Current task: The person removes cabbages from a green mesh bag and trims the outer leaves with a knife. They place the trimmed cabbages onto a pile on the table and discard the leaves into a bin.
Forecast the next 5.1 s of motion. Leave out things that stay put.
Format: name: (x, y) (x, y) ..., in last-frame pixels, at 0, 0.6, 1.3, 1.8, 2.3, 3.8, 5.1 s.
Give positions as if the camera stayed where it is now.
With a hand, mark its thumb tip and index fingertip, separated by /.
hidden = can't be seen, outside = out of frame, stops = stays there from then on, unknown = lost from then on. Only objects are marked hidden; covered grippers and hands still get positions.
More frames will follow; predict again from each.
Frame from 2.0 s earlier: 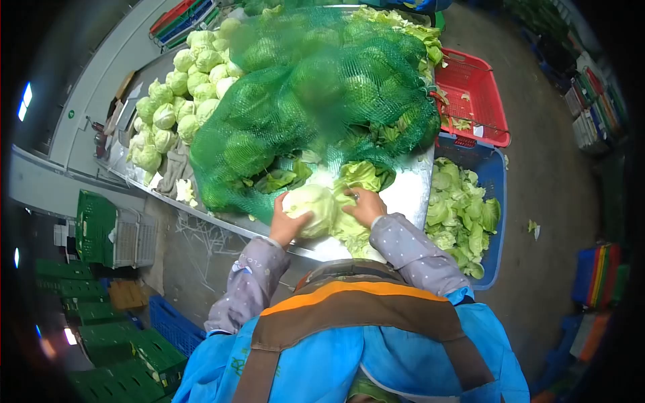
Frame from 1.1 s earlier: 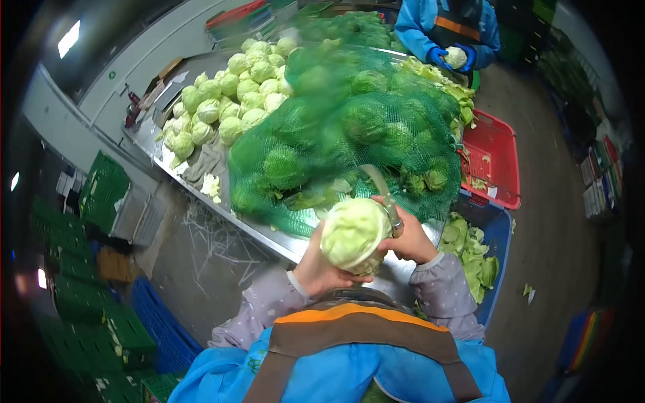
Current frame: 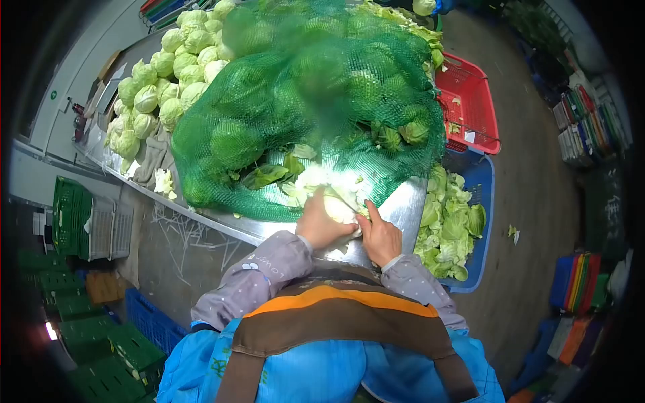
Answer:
pale green cabbage: (340, 210) (344, 206) (350, 204) (320, 200) (339, 217) (208, 134) (196, 98)
curved knife: (353, 208) (358, 201) (365, 184) (402, 217) hidden (239, 169) (330, 189)
large pale cabbage leaf: hidden hidden hidden (370, 222) (411, 217) (406, 211) (406, 211)
left hand: (351, 227)/(318, 186) (355, 226)/(317, 184) (360, 229)/(319, 185) (326, 226)/(293, 196) (343, 242)/(322, 198) (134, 141)/(157, 123) (127, 127)/(137, 116)
right hand: (359, 218)/(369, 203) (364, 215)/(371, 204) (368, 201)/(376, 180) (397, 218)/(404, 209) (393, 240)/(391, 247) (232, 199)/(232, 194) (302, 190)/(314, 180)

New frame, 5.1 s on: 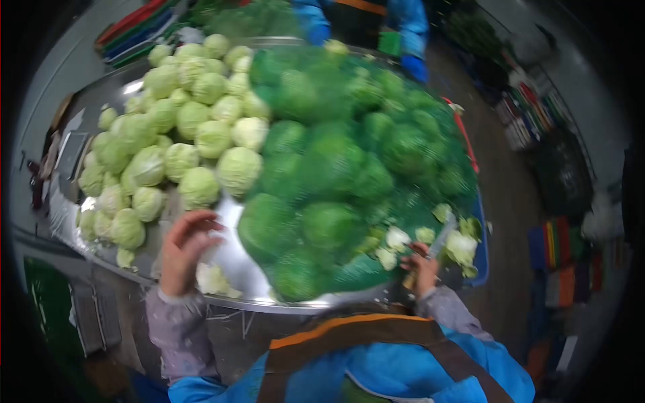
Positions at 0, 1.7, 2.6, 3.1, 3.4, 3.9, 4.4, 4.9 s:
curved knife: (434, 249) hidden (454, 269) (455, 266) (449, 265) (442, 265) (463, 254) (451, 256)
green mesh bag of cabbages: (348, 201) (369, 183) (372, 196) stops
left hand: (206, 235)/(210, 213) (447, 218)/(435, 194) (440, 280)/(431, 254) (456, 273)/(435, 249) (450, 274)/(432, 252) (440, 282)/(425, 253) (449, 274)/(428, 248) (454, 269)/(427, 247)
right hand: (411, 256)/(412, 244) (450, 245)/(444, 237) (453, 274)/(452, 266) (461, 274)/(460, 267) (456, 273)/(457, 267) (444, 272)/(443, 264) (455, 272)/(455, 247) (456, 262)/(457, 247)

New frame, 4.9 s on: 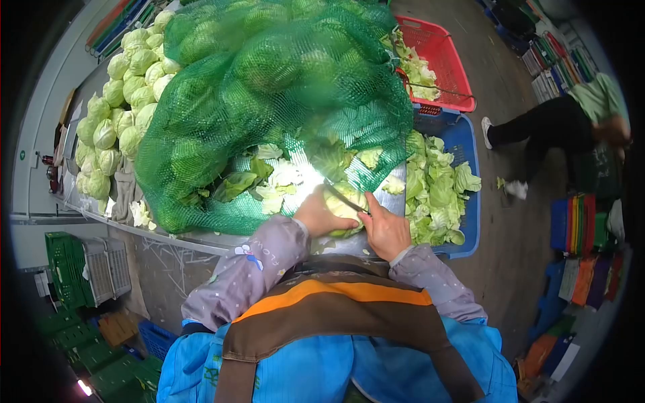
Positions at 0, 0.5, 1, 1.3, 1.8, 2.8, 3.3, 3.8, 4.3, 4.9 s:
pale green cabbage: (344, 207) (349, 212) (324, 221) (308, 226) (340, 215) (331, 218) (341, 210) (351, 213) (328, 230) (315, 219)
curved knife: (355, 207) (361, 185) (350, 193) (352, 201) (359, 179) (352, 189) (355, 199) (372, 209) (351, 207) (370, 199)
left hand: (355, 226)/(328, 190) (356, 239)/(331, 188) (324, 224)/(302, 209) (286, 216)/(267, 188) (342, 236)/(316, 185) (334, 242)/(311, 190) (349, 239)/(317, 191) (357, 239)/(326, 192) (337, 231)/(295, 203) (321, 244)/(300, 200)
right hand: (363, 216)/(370, 194) (361, 202)/(367, 183) (340, 222)/(355, 188) (337, 214)/(338, 203) (351, 185)/(351, 184) (340, 193)/(344, 188) (363, 215)/(373, 189) (364, 207)/(372, 195) (351, 220)/(360, 214) (353, 193)/(358, 174)

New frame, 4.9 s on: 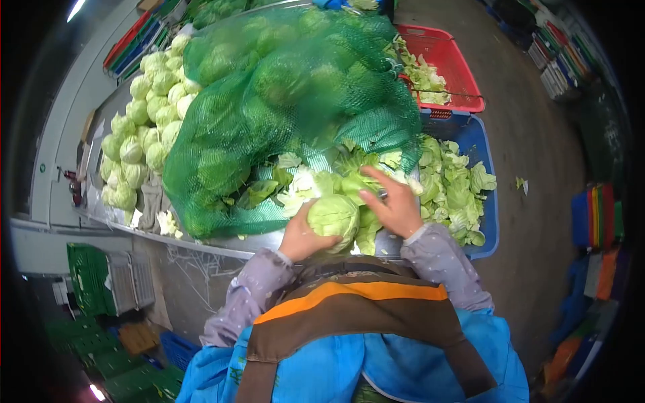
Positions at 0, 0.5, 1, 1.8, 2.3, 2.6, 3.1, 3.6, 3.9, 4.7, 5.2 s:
pale green cabbage: (333, 220) (323, 213) (340, 215) (345, 203) (347, 201) (344, 205) (329, 221) (332, 223) (319, 222) (317, 222) (313, 220)
curved knife: (381, 194) (330, 205) (376, 174) (360, 198) (354, 209) (366, 203) (352, 199) (334, 201) (384, 185) (356, 181) (316, 211)
left hand: (339, 242)/(319, 203) (306, 197)/(326, 198) (297, 195)/(347, 206) (357, 224)/(329, 181) (358, 221)/(332, 189) (358, 225)/(327, 189) (345, 225)/(308, 210) (336, 247)/(317, 198) (330, 247)/(304, 200) (322, 226)/(301, 201) (300, 206)/(311, 210)
right hand: (364, 189)/(369, 173) (330, 222)/(336, 191) (374, 209)/(352, 185) (369, 215)/(374, 198) (362, 220)/(370, 195) (361, 206)/(369, 195) (347, 208)/(361, 197) (333, 228)/(337, 200) (380, 193)/(383, 179) (356, 189)/(359, 181) (320, 231)/(324, 195)

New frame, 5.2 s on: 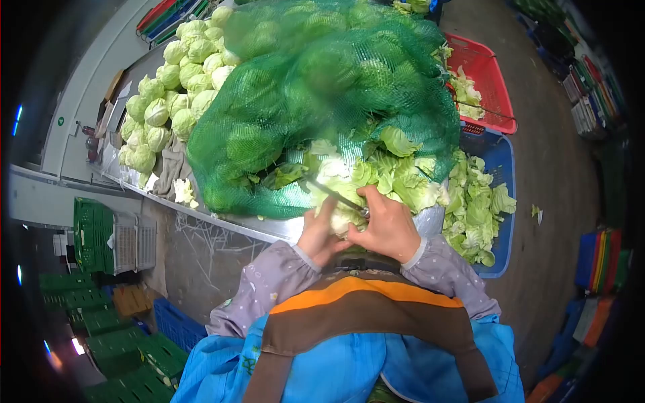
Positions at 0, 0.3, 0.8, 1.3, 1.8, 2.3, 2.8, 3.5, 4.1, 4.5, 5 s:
pale green cabbage: (343, 213) (349, 214) (361, 209) (373, 200) (371, 204) (374, 208) (357, 215) (357, 218) (362, 221) (359, 206) (318, 182)
curved knife: (351, 204) (406, 180) (408, 178) (408, 186) (378, 202) (396, 201) (395, 212) (405, 195) (392, 200) (432, 166) (422, 192)
left hand: (333, 196)/(341, 202) (331, 194)/(352, 202) (330, 197)/(376, 230) (382, 230)/(353, 177) (382, 225)/(352, 184) (383, 232)/(356, 188) (369, 230)/(341, 202) (355, 241)/(347, 201) (351, 242)/(366, 206) (348, 234)/(354, 196) (299, 188)/(320, 174)
right hand: (351, 225)/(362, 189) (399, 189)/(405, 179) (401, 199)/(379, 191) (404, 196)/(413, 179) (385, 213)/(397, 196) (391, 200)/(400, 194) (389, 215)/(399, 211) (385, 216)/(389, 215) (374, 221)/(379, 197) (403, 192)/(408, 195) (415, 217)/(415, 210)

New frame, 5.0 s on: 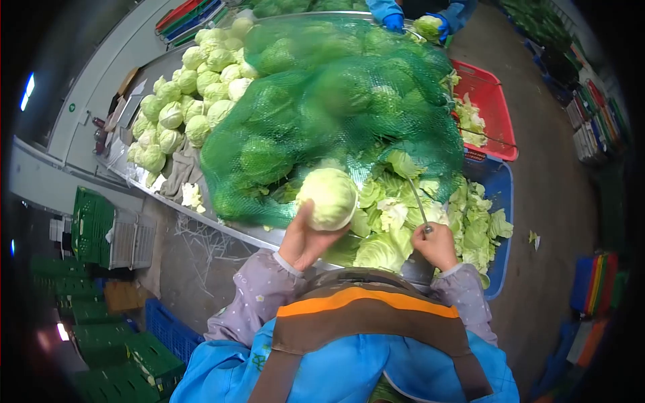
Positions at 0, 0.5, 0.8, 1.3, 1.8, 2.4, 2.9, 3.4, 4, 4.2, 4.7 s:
pale green cabbage: (326, 198) (322, 201) (192, 159) (155, 133) (155, 105) stops
leafy green cabbage: hidden hidden hidden hidden hidden hidden (377, 100) (368, 168) (348, 222) (357, 218) (361, 216)
curved knife: (422, 214) (392, 185) (377, 191) (356, 214) hidden hidden (392, 84) (412, 159) (400, 214) (395, 237) (382, 225)
green mesh bag of cabbages: (329, 136) (329, 136) (329, 136) (329, 136) (329, 136) (329, 136) (324, 122) (334, 138) stops
bunch of loose cabbage leaves: (388, 217) (388, 217) (388, 217) (388, 217) (367, 205) (468, 220) (468, 230) stops
left hand: (311, 202)/(330, 191) (271, 196)/(320, 194) (160, 164)/(186, 156) (150, 140)/(153, 145) (184, 150)/(184, 143) (323, 194)/(333, 174) (335, 71)/(316, 68) (344, 160)/(325, 155) (347, 247)/(341, 195) (362, 239)/(346, 195) (365, 237)/(345, 197)
right hand: (414, 237)/(415, 230) (366, 215)/(364, 202) (359, 211)/(361, 208) (342, 230)/(348, 224) (315, 225)/(315, 206) (442, 221)/(444, 206) (386, 105)/(387, 93) (395, 175)/(400, 165) (388, 228)/(389, 219) (399, 249)/(402, 240) (386, 239)/(389, 230)

